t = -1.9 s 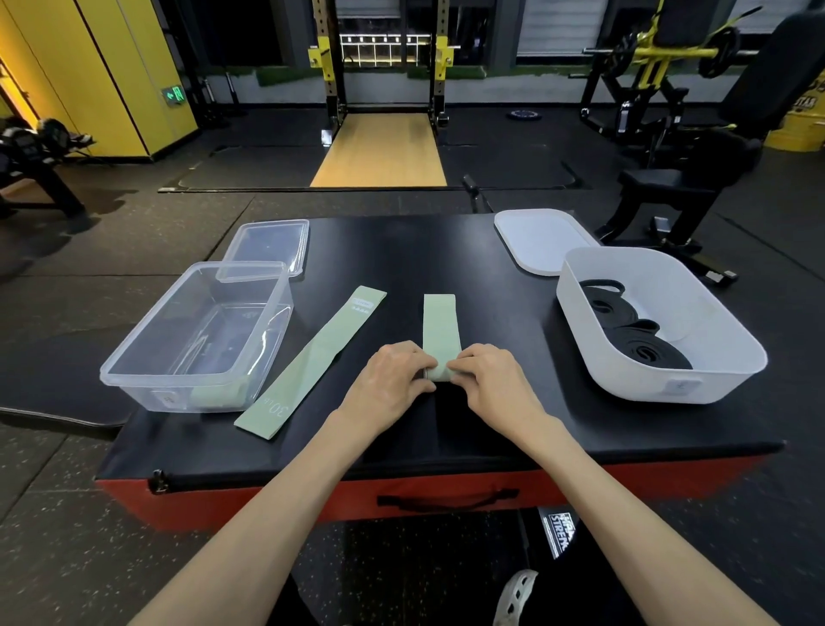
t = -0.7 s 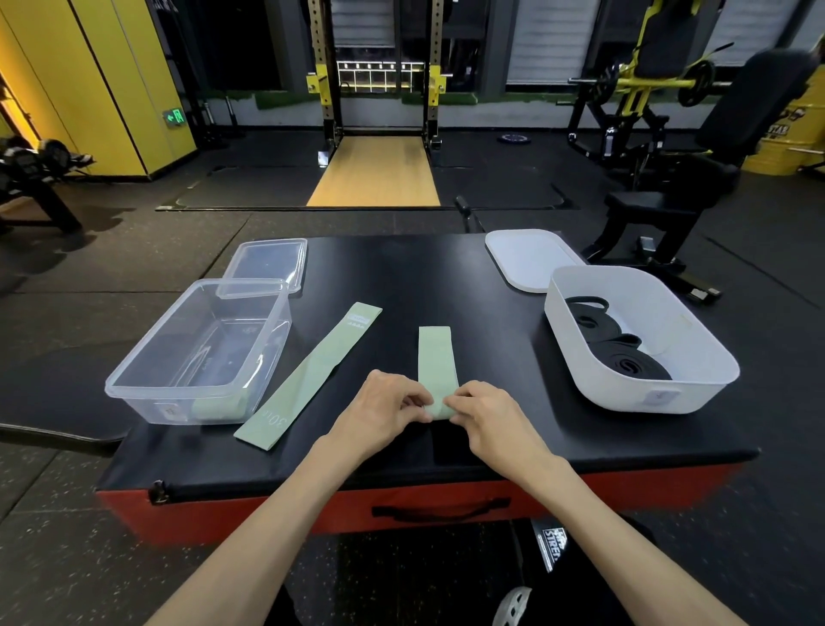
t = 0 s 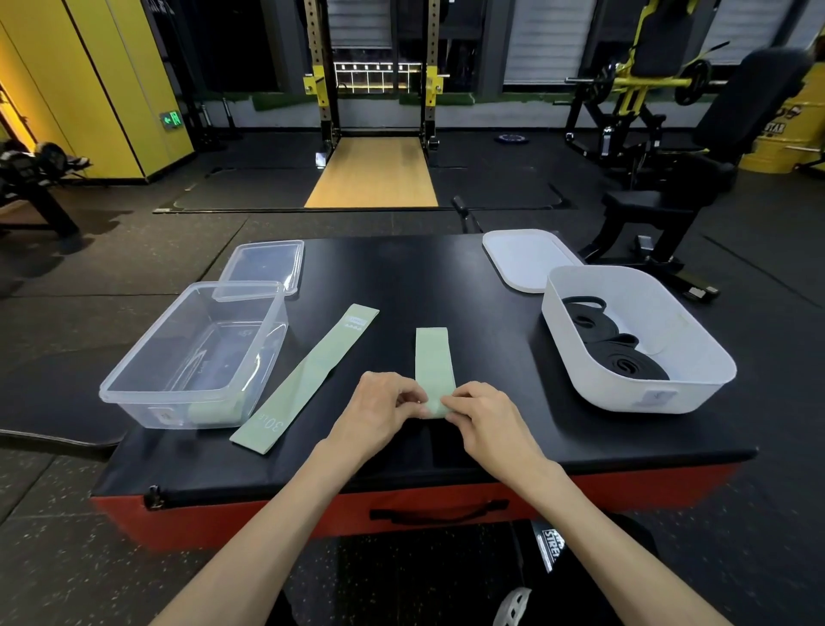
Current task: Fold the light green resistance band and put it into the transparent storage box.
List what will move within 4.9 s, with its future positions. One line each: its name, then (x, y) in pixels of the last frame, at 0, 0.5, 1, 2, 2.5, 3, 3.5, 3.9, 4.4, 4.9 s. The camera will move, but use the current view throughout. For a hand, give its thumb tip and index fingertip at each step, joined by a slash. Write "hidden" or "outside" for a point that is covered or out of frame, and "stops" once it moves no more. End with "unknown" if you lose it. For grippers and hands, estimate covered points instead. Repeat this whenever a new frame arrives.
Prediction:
right hand: (451, 417)/(443, 406) (449, 407)/(444, 401) (450, 407)/(451, 402) (453, 394)/(446, 390) (456, 395)/(450, 399) (453, 401)/(446, 401) (445, 410)/(441, 389) (446, 403)/(441, 385) (441, 402)/(438, 375) (450, 406)/(445, 399)

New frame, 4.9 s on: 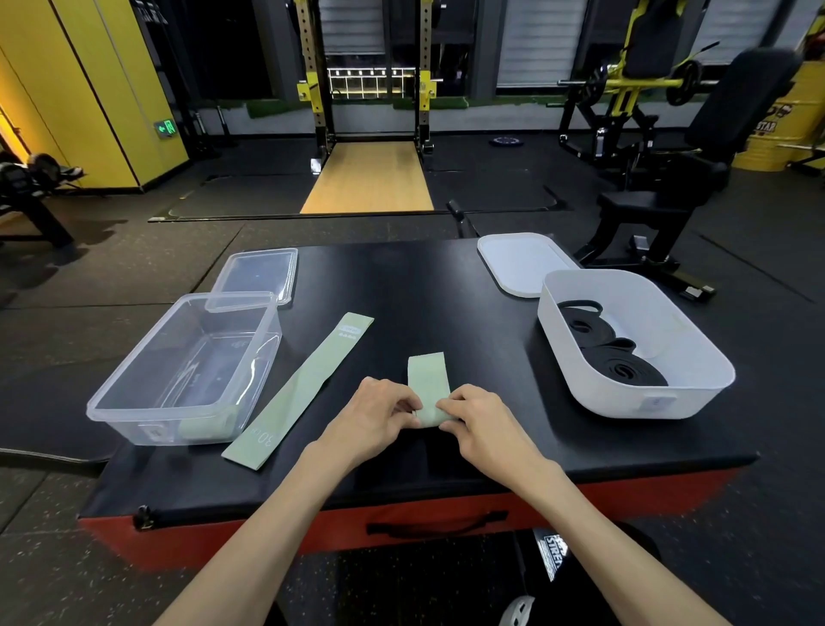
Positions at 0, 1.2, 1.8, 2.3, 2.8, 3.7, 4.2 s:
left hand: (417, 417)/(419, 407) (416, 413)/(420, 399) (417, 427)/(419, 411) (415, 398)/(418, 390) (414, 400)/(406, 415) (419, 420)/(426, 398) (408, 405)/(421, 384)
right hand: (445, 416)/(440, 408) (437, 418)/(440, 405) (439, 411)/(432, 399) (442, 417)/(436, 406) (441, 406)/(439, 404) (450, 423)/(432, 390) (454, 424)/(437, 388)

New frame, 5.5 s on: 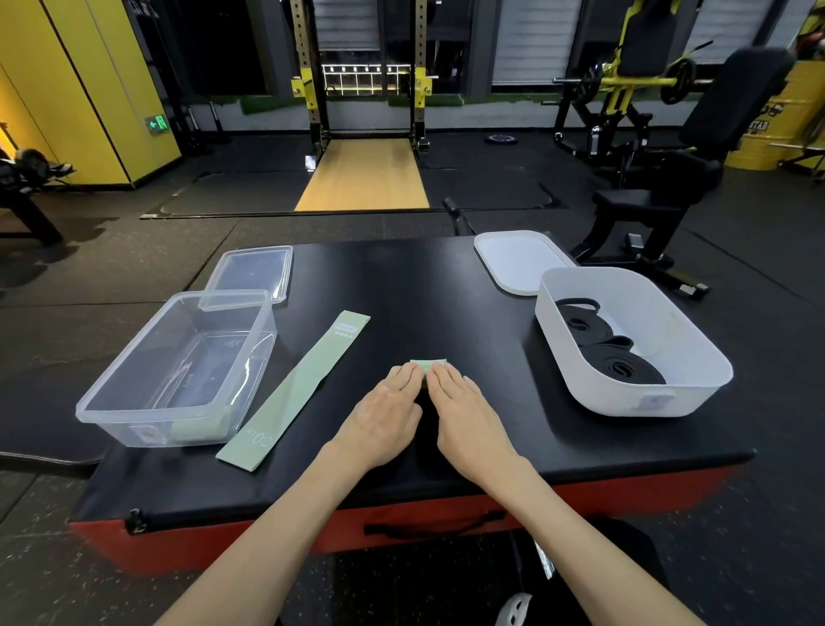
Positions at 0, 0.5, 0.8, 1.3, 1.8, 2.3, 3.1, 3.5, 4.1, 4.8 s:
light green resistance band: (427, 368) (425, 367) (426, 366) (423, 363) (424, 358) (426, 361) (409, 368) (399, 367) (394, 372) (360, 367)
left hand: (408, 402)/(422, 378) (408, 402)/(420, 373) (406, 395)/(421, 376) (409, 382)/(423, 352) (405, 382)/(421, 368) (424, 392)/(425, 373) (398, 379)/(398, 373) (390, 374)/(385, 365) (405, 382)/(378, 350) (378, 367)/(362, 356)
right hand: (447, 410)/(427, 367) (452, 408)/(425, 361) (453, 397)/(432, 352) (457, 387)/(428, 347) (446, 383)/(423, 362) (444, 372)/(433, 371) (425, 375)/(429, 378) (403, 380)/(408, 376) (402, 385)/(415, 390) (372, 363)/(373, 386)

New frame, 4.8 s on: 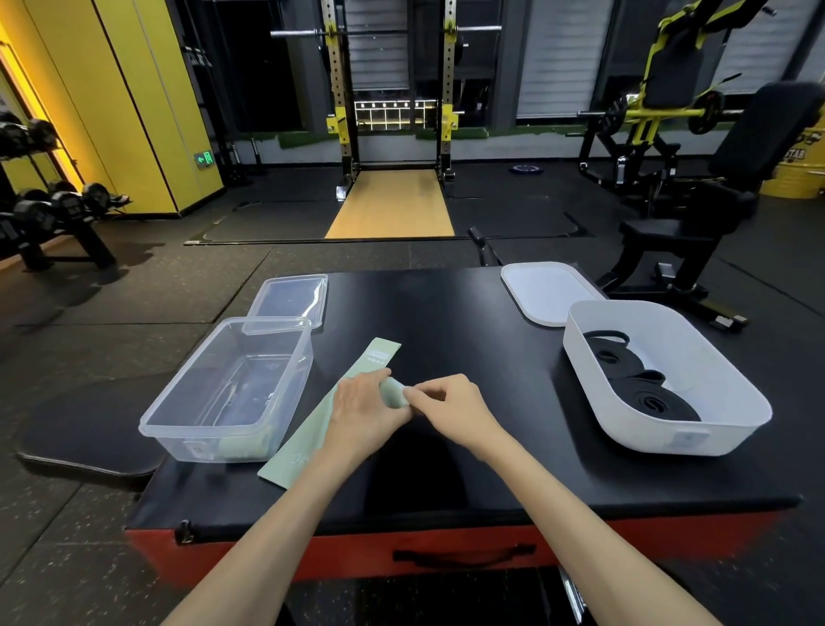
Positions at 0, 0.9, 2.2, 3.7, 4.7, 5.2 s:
light green resistance band: (394, 394) (244, 381) (260, 364) (306, 365) (273, 380) (227, 416)
left hand: (411, 394)/(396, 383) (262, 386)/(241, 393) (290, 372)/(258, 346) (313, 371)/(296, 370) (280, 389)/(292, 369) (208, 425)/(221, 411)
right hand: (406, 390)/(406, 413) (405, 415)/(396, 417) (367, 400)/(361, 406) (311, 361)/(319, 362) (317, 385)/(319, 371) (385, 413)/(392, 393)

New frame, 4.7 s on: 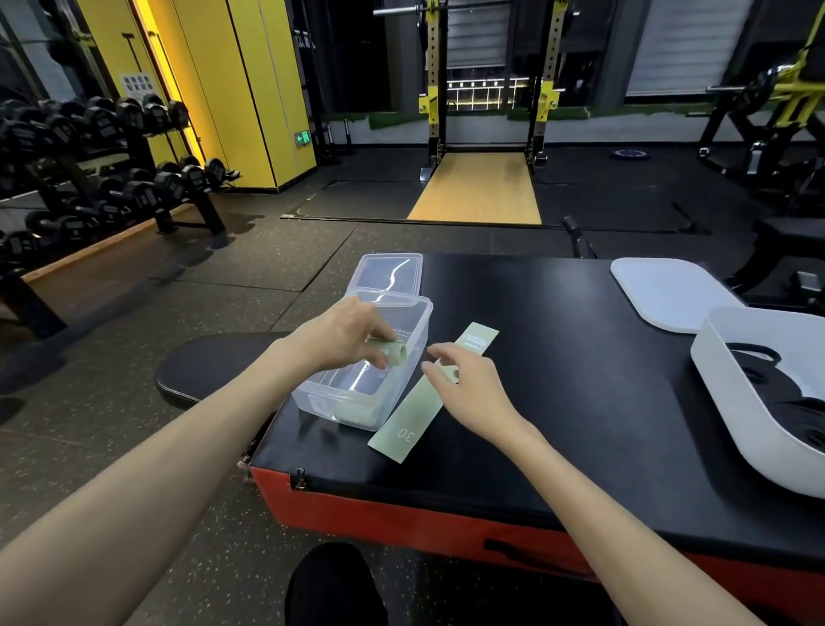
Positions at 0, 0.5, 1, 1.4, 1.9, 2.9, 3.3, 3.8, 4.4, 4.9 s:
light green resistance band: (388, 351) (339, 379) (323, 390) (318, 401) (315, 405) stops
light green resistance band: (429, 394) (429, 394) (429, 394) (429, 394) (429, 394) (429, 394) (447, 371) (462, 359) (508, 380) (488, 389)
left hand: (389, 360)/(400, 343) (318, 385)/(332, 374) (321, 379)/(322, 390) (317, 386)/(330, 397) (315, 380)/(337, 395) (439, 344)/(444, 346) (448, 386)/(442, 379) (457, 367)/(468, 365) (484, 358)/(492, 354) (489, 384)/(449, 363)
right hand: (426, 362)/(426, 348) (484, 399)/(490, 380) (486, 398)/(490, 381) (487, 397)/(489, 383) (488, 396)/(490, 382) (489, 397)/(490, 383) (510, 403)/(503, 388) (524, 387)/(510, 381) (524, 360)/(506, 372) (527, 358)/(506, 354)

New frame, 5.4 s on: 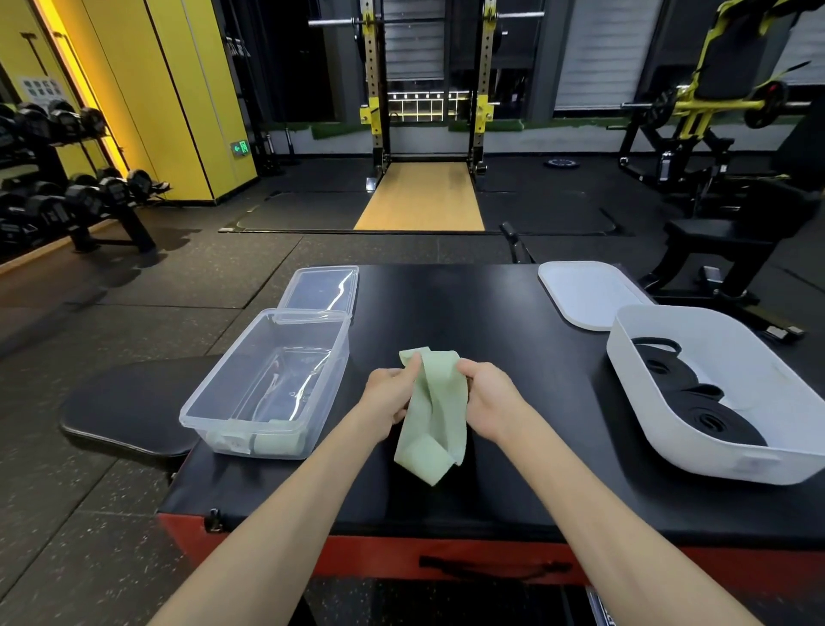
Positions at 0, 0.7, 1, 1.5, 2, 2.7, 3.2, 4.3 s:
light green resistance band: (434, 410) (436, 421) (447, 397) (472, 336) (473, 362) (462, 398) (462, 402) (462, 410)
left hand: (420, 350)/(417, 381) (450, 397)/(451, 377) (445, 358)/(422, 329) (470, 314)/(476, 297) (472, 388)/(481, 378) (461, 419)/(449, 394) (463, 485)/(457, 470) (458, 473)/(456, 476)
right hand: (451, 371)/(437, 369) (455, 357)/(448, 371) (467, 343)/(463, 330) (476, 286)/(473, 279) (480, 287)/(473, 274) (480, 356)/(468, 345) (470, 454)/(467, 452) (481, 476)/(472, 482)

